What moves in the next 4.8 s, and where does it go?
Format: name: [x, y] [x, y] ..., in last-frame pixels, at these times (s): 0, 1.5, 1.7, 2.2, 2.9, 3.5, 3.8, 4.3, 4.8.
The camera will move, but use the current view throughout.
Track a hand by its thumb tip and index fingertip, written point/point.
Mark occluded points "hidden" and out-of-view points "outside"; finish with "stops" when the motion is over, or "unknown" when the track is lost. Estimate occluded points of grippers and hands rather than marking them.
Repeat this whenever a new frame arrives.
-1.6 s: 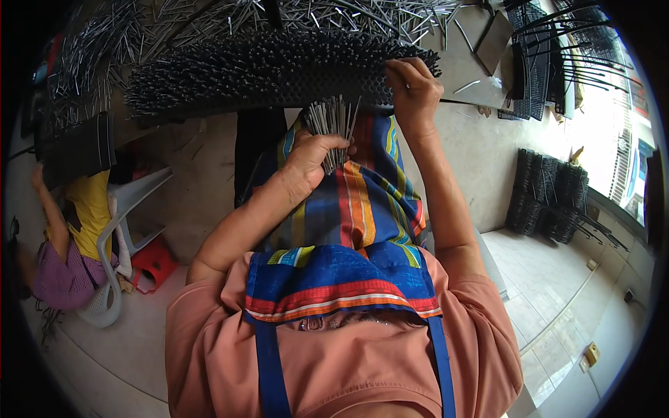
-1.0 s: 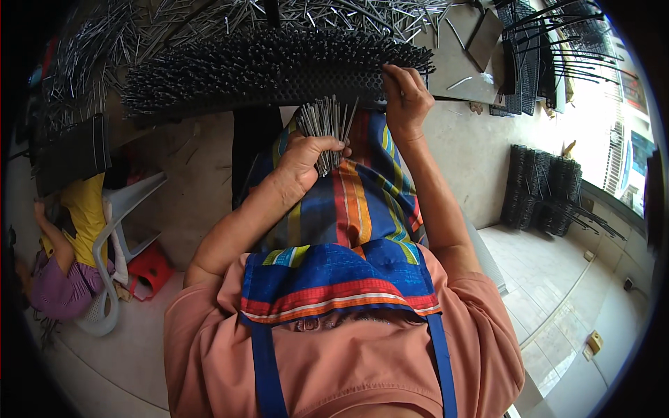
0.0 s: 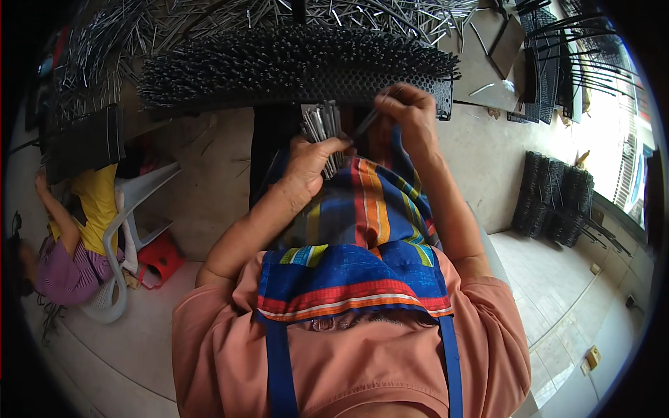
right hand: [373, 105]/[373, 106] [362, 85]/[367, 74] [347, 76]/[352, 64] [333, 61]/[331, 55] [382, 64]/[384, 61] [359, 67]/[359, 62] [352, 64]/[350, 57] [341, 67]/[335, 54] [351, 68]/[349, 57]

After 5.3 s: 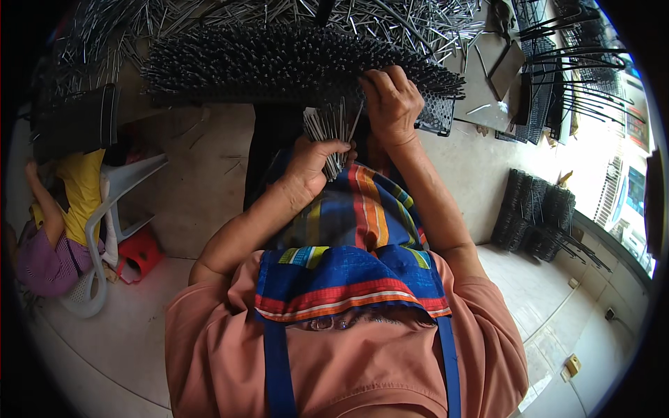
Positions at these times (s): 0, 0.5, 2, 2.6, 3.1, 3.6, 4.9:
bundle of thin gray rods: [332, 136] [331, 136] [331, 141] [339, 142] [345, 143] [343, 142] [335, 156]
left hand: [346, 147]/[347, 132] [349, 148]/[349, 134] [349, 146]/[350, 136] [354, 150]/[356, 139] [362, 152]/[366, 137] [361, 149]/[359, 137] [353, 166]/[353, 152]
right hand: [366, 78]/[370, 74] [374, 74]/[378, 71] [400, 86]/[403, 83] [387, 83]/[388, 76] [375, 115]/[381, 119] [414, 81]/[419, 79] [430, 93]/[432, 93]

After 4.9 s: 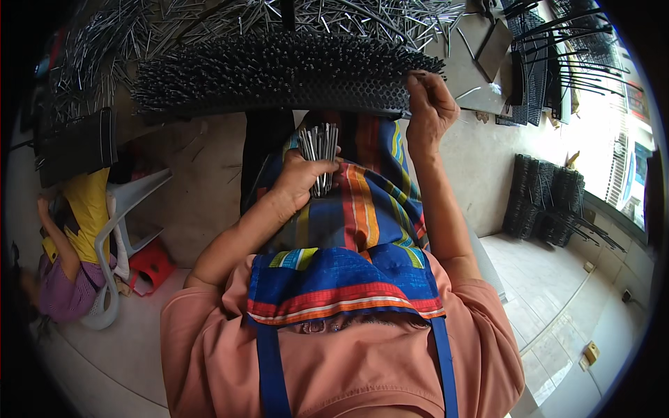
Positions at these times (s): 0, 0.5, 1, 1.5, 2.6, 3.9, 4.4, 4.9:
bundle of thin gray rods: [319, 155] [325, 143] [327, 136] [329, 137] [300, 147] stops
left hand: [337, 163]/[337, 149] [342, 150]/[342, 136] [343, 145]/[343, 133] [344, 146]/[346, 130] [318, 152]/[317, 140] [317, 149]/[318, 135] [316, 147]/[317, 137] [319, 146]/[322, 140]
right hand: [404, 79]/[406, 79] [402, 78]/[403, 73] [389, 75]/[392, 69] [384, 79]/[387, 76] [339, 78]/[339, 72] [314, 124]/[317, 126] [342, 69]/[343, 64] [331, 81]/[332, 74]

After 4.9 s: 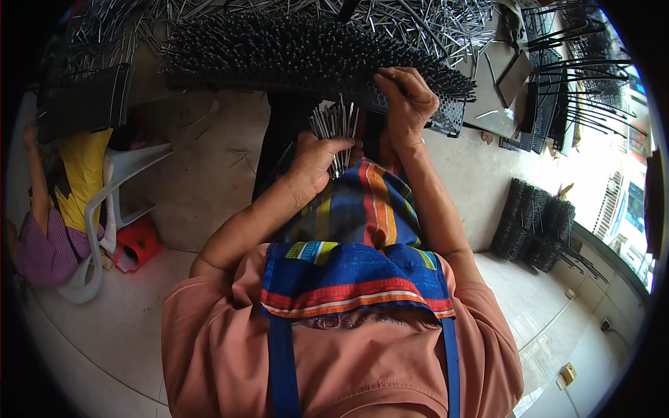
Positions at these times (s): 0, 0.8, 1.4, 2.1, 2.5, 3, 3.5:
bundle of thin gray rods: [336, 134] [336, 130] [338, 130] [347, 136] [344, 131] [349, 128] [356, 133]
left hand: [353, 140]/[355, 135] [354, 135]/[354, 122] [360, 136]/[361, 121] [362, 146]/[363, 134] [360, 143]/[362, 129] [365, 138]/[367, 124] [371, 140]/[376, 124]
right hand: [378, 79]/[382, 73] [375, 70]/[378, 63] [372, 115]/[373, 119] [394, 78]/[396, 73] [390, 79]/[391, 71] [387, 80]/[383, 60] [381, 114]/[381, 109]

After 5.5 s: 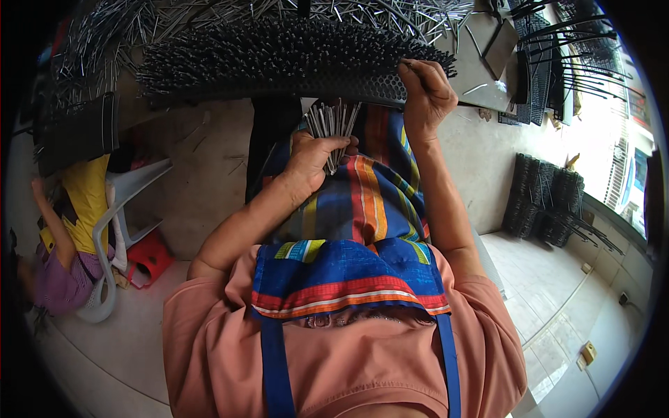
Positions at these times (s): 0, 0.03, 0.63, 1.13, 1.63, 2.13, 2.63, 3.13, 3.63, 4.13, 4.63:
bundle of thin gray rods: [332, 133] [332, 132] [331, 128] [330, 128] [305, 136] [303, 129] [308, 127] [307, 129] stops
left hand: [347, 139]/[350, 130] [347, 139]/[350, 129] [346, 138]/[350, 123] [347, 136]/[348, 124] [324, 139]/[325, 129] [320, 133]/[320, 122] [326, 131]/[326, 120] [325, 131]/[324, 119] [324, 131]/[323, 120] [324, 128]/[323, 116] [325, 135]/[329, 122]
right hand: [402, 68]/[404, 65] [402, 68]/[403, 65] [387, 62]/[389, 55] [381, 73]/[381, 66] [364, 78]/[367, 76] [339, 60]/[341, 55] [335, 61]/[337, 56] [326, 61]/[328, 56] [326, 59]/[327, 53] [325, 67]/[324, 57] [339, 92]/[341, 93]

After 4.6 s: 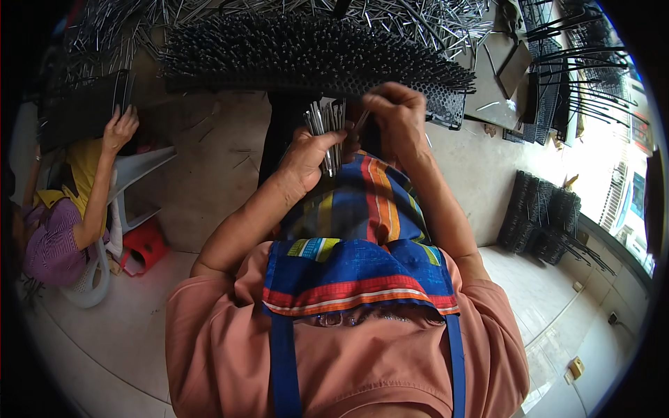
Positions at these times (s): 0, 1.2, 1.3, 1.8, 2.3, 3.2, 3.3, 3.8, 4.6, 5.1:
bundle of thin gray rods: [327, 132] [335, 126] [335, 127] [329, 131] [335, 127] [342, 143] [343, 141] [342, 128] [353, 148] [356, 137]
left hand: [348, 137]/[352, 125] [352, 134]/[355, 119] [352, 133]/[356, 118] [344, 138]/[347, 125] [351, 134]/[354, 121] [356, 152]/[359, 140] [357, 150]/[358, 138] [361, 135]/[362, 122] [369, 157]/[371, 145] [372, 142]/[376, 134]
right hand: [368, 97]/[369, 98] [372, 75]/[371, 66] [375, 79]/[375, 70] [362, 80]/[364, 75] [376, 80]/[379, 76] [400, 77]/[404, 73] [396, 78]/[400, 73] [386, 86]/[388, 83] [412, 80]/[415, 76] [398, 86]/[399, 78]

